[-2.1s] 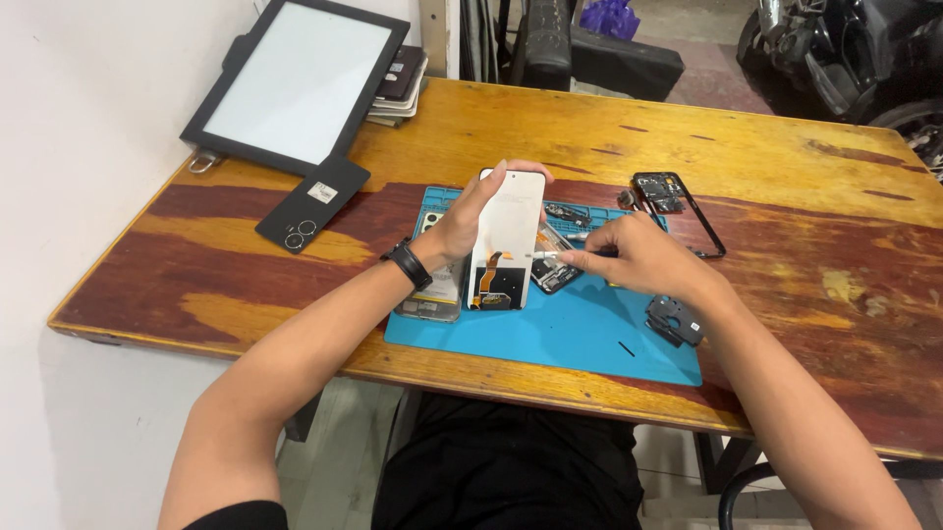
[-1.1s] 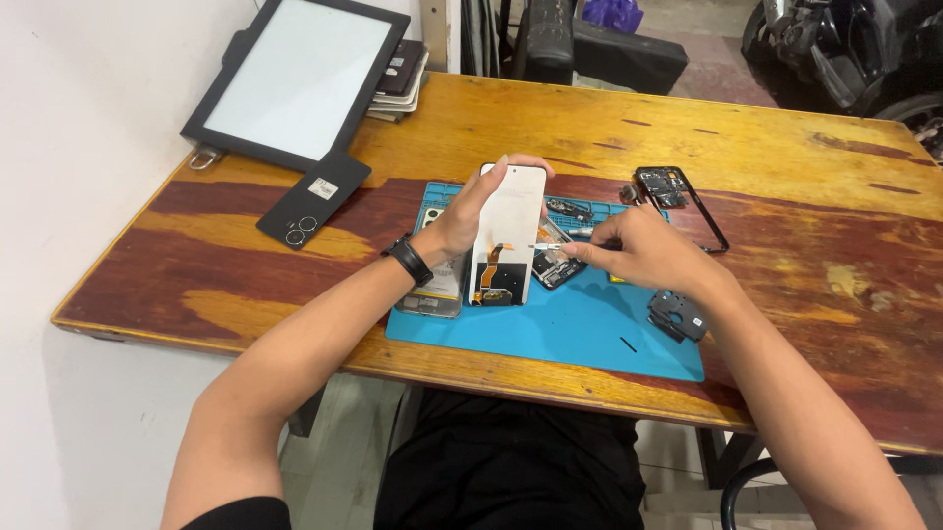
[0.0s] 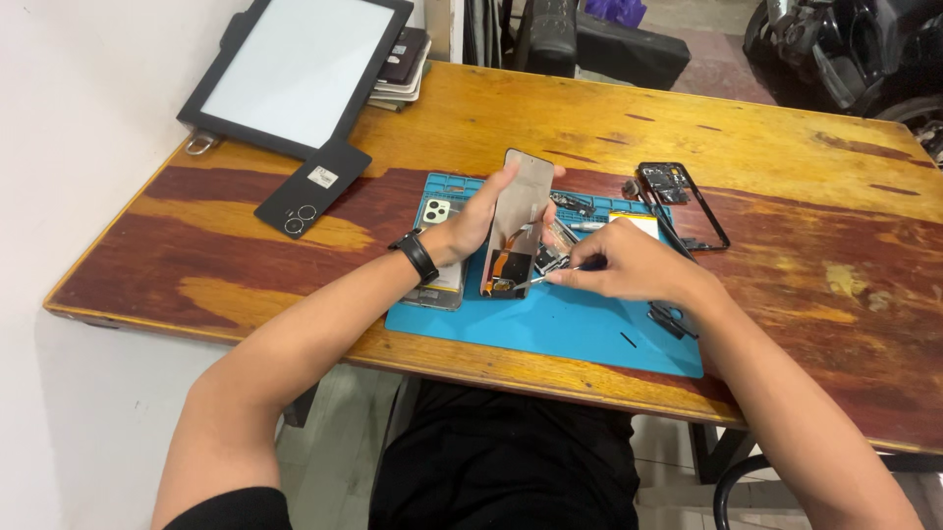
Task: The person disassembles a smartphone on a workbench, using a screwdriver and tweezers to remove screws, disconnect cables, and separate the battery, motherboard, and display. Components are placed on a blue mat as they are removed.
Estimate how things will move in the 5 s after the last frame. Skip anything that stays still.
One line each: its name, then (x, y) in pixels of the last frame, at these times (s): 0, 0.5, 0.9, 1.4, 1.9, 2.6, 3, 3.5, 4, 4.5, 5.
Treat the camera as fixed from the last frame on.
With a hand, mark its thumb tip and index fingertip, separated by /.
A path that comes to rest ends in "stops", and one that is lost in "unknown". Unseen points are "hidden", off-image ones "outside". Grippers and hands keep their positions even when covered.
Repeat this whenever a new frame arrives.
phone display panel with orange flex cable: (517, 224) (509, 228) (510, 226) (511, 234) (515, 234) (511, 232) (509, 232) (506, 231) (501, 230) (498, 227) (494, 223)
metal blade tool with blue grip: (576, 268) (565, 287) (567, 265) (639, 188) (652, 179) (643, 180) (638, 182) (632, 212) (599, 249) (594, 264) (579, 279)
left hand: (511, 160)/(563, 172) (484, 134)/(560, 181) (493, 138)/(565, 178) (517, 150)/(557, 178) (536, 165)/(554, 179) (545, 180)/(555, 179) (545, 187)/(555, 181) (542, 184)/(549, 182) (533, 179)/(538, 177) (527, 172)/(535, 170) (519, 161)/(527, 171)
right hand: (557, 285)/(578, 285) (552, 306)/(567, 290) (548, 282)/(550, 280) (619, 182)/(623, 185) (645, 169)/(631, 174) (635, 170)/(620, 179) (625, 174)/(612, 177) (593, 201)/(575, 195) (570, 221)/(562, 236) (565, 240)/(565, 258) (550, 256)/(555, 258)

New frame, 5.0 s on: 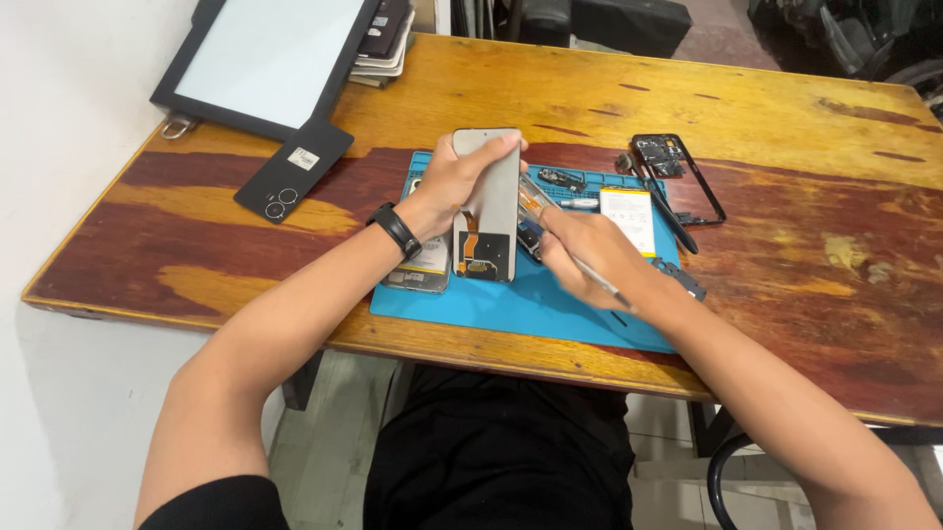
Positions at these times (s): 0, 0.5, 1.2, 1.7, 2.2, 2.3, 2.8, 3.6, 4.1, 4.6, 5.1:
phone display panel with orange flex cable: (486, 205) (480, 194) (485, 179) (521, 192) (514, 190) (514, 190) (496, 193) (466, 182) (458, 178) (478, 196) (495, 203)
metal blade tool with blue grip: (575, 261) (570, 262) (579, 274) (583, 260) (579, 258) (582, 259) (559, 257) (540, 282) (534, 289) (548, 281) (565, 266)
left hand: (511, 138)/(521, 148) (496, 125)/(507, 138) (457, 97)/(511, 116) (512, 144)/(507, 148) (510, 138)/(507, 145) (512, 139)/(507, 144) (489, 115)/(487, 140) (445, 88)/(465, 125) (435, 84)/(460, 122) (473, 98)/(478, 130) (500, 124)/(498, 146)
right hand: (544, 237)/(550, 240) (539, 245)/(540, 247) (542, 279)/(552, 283) (553, 228)/(552, 219) (550, 231)/(546, 222) (548, 230)/(546, 219) (529, 243)/(527, 224) (503, 272)/(507, 265) (505, 282)/(506, 277) (513, 263)/(523, 261) (531, 244)/(540, 246)

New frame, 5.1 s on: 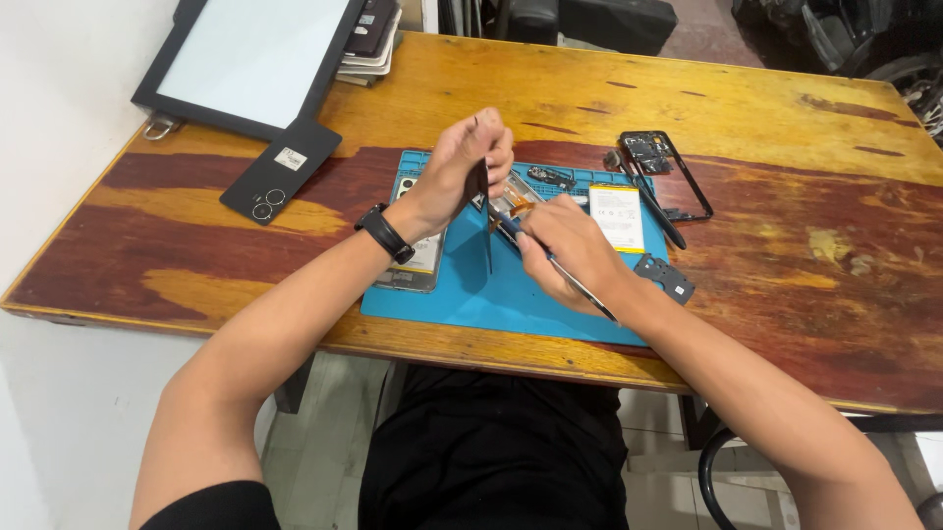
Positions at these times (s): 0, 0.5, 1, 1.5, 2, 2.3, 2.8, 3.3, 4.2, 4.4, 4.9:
phone display panel with orange flex cable: (483, 203) (472, 199) (473, 199) (465, 200) (455, 191) (455, 191) (459, 183) (484, 211) (494, 221) (495, 216) (458, 186)
metal blade tool with blue grip: (554, 265) (541, 284) (547, 280) (537, 287) (529, 290) (527, 293) (535, 288) (603, 218) (604, 222) (595, 231) (563, 272)
left hand: (487, 125)/(485, 146) (482, 116)/(470, 145) (487, 125)/(473, 147) (480, 120)/(465, 152) (453, 97)/(453, 138) (452, 94)/(454, 137) (451, 87)/(457, 132) (485, 157)/(479, 185) (515, 181)/(512, 202) (505, 164)/(503, 193) (455, 110)/(455, 165)
right hand: (520, 244)/(529, 245) (507, 270)/(513, 267) (512, 269)/(519, 265) (499, 275)/(505, 270) (493, 282)/(495, 273) (491, 289)/(500, 284) (503, 284)/(516, 281) (562, 191)/(547, 224) (562, 204)/(551, 233) (553, 210)/(547, 242) (520, 254)/(520, 278)

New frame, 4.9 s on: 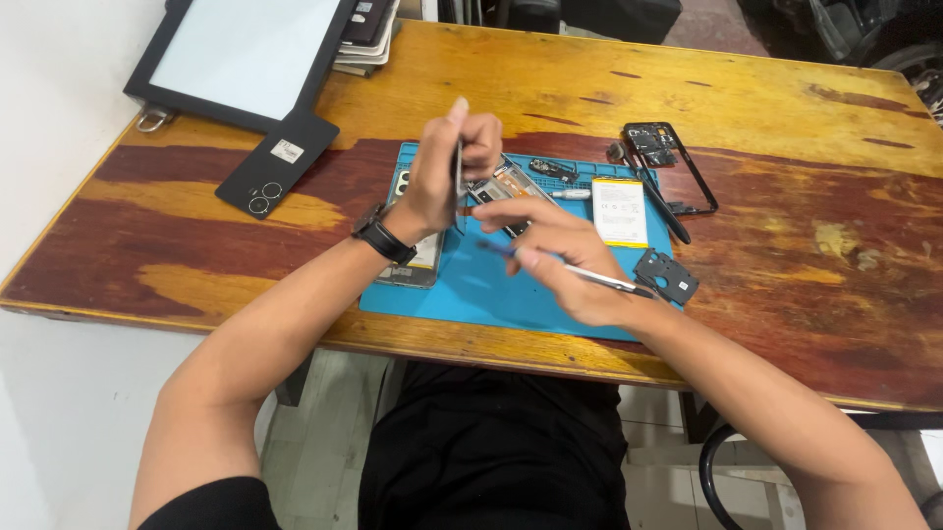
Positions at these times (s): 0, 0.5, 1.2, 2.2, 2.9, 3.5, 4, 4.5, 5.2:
phone display panel with orange flex cable: (458, 180) (488, 219) (493, 219) (460, 197) (466, 160) (529, 227) (508, 230) (499, 213) (495, 212)
metal blade tool with blue grip: (566, 269) (580, 235) (589, 243) (560, 274) (599, 208) (642, 180) (625, 199) (633, 203) (623, 210)
left hand: (456, 101)/(455, 158) (504, 154)/(498, 196) (505, 155)/(497, 194) (449, 78)/(465, 152) (402, 99)/(445, 105) (416, 72)/(561, 124) (535, 198)/(559, 195) (533, 175)/(564, 179) (533, 174)/(554, 190)
right hand: (522, 251)/(521, 275) (550, 209)/(527, 226) (545, 215)/(538, 244) (512, 256)/(509, 250) (561, 174)/(539, 195) (608, 144)/(581, 182) (580, 168)/(559, 176) (583, 168)/(564, 155) (572, 177)/(558, 156)

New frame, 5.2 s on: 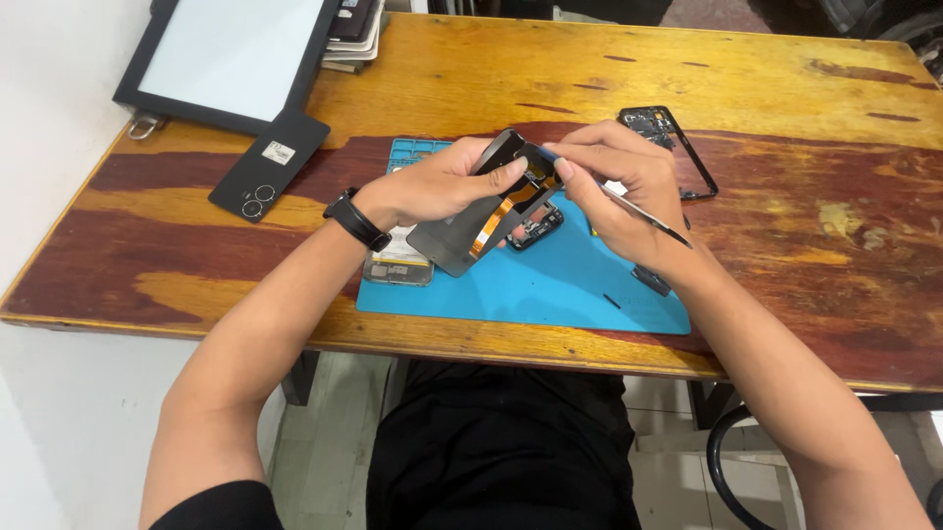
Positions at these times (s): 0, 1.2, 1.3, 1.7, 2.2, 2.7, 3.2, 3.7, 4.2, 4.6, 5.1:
metal blade tool with blue grip: (614, 197) (613, 194) (613, 196) (622, 193) (643, 194) (629, 190) (638, 190) (630, 183) stops
left hand: (521, 165)/(545, 179) (530, 177)/(548, 195) (529, 175)/(547, 190) (523, 168)/(534, 179) (524, 169)/(533, 183) (524, 169)/(537, 178) (527, 172)/(540, 183) (526, 175)/(543, 188) (526, 170)/(537, 183) (532, 170)/(545, 184) (541, 184)/(572, 189)
right hand: (561, 166)/(546, 145) (564, 167)/(547, 143) (564, 167)/(547, 143) (569, 171)/(554, 153) (582, 178)/(569, 161) (569, 168)/(556, 151) (577, 171)/(569, 162) (568, 160)/(557, 147) (567, 166)/(556, 153) (573, 166)/(562, 155) (594, 135)/(575, 119)

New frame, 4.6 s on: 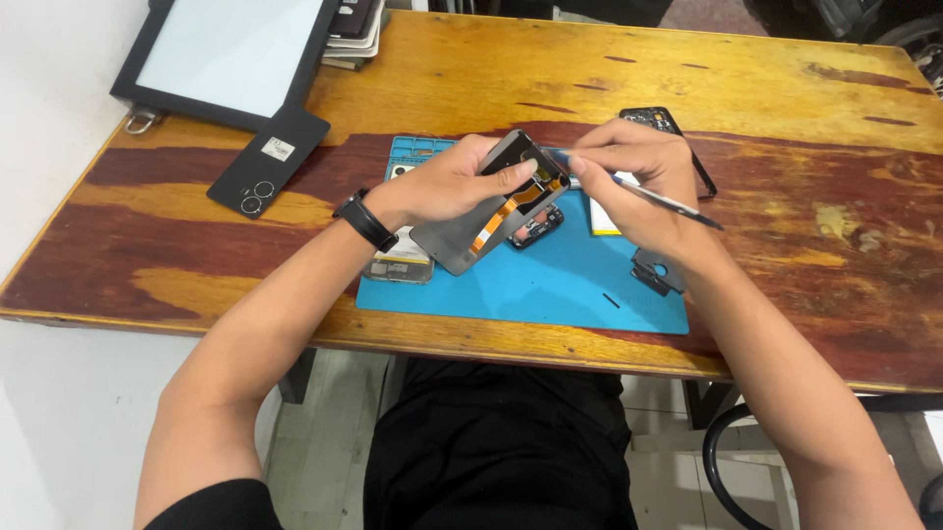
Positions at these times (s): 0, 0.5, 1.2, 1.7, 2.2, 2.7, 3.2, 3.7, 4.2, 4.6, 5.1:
phone display panel with orange flex cable: (491, 203) (496, 210) (496, 211) (494, 213) (494, 213) (493, 214) (495, 212) (509, 227) (511, 229) (489, 208) (488, 204)
metal blade tool with blue grip: (632, 187) (633, 183) (640, 207) (628, 220) (633, 209) (651, 180) (637, 179) (651, 139) (672, 176) (626, 185) (596, 224)
left hand: (532, 171)/(544, 185) (542, 185)/(572, 190) (544, 184)/(560, 199) (545, 187)/(561, 202) (544, 189)/(561, 200) (547, 190)/(572, 192) (546, 189)/(565, 200) (537, 250)/(564, 243) (536, 245)/(557, 245) (544, 196)/(542, 211) (537, 183)/(533, 193)
right hand: (573, 167)/(563, 157) (594, 137)/(576, 120) (570, 176)/(571, 167) (569, 178)/(574, 170) (580, 165)/(585, 159) (610, 135)/(618, 137) (594, 145)/(595, 141) (631, 114)/(641, 115) (579, 215)/(568, 202) (587, 200)/(579, 199) (587, 255)/(578, 242)

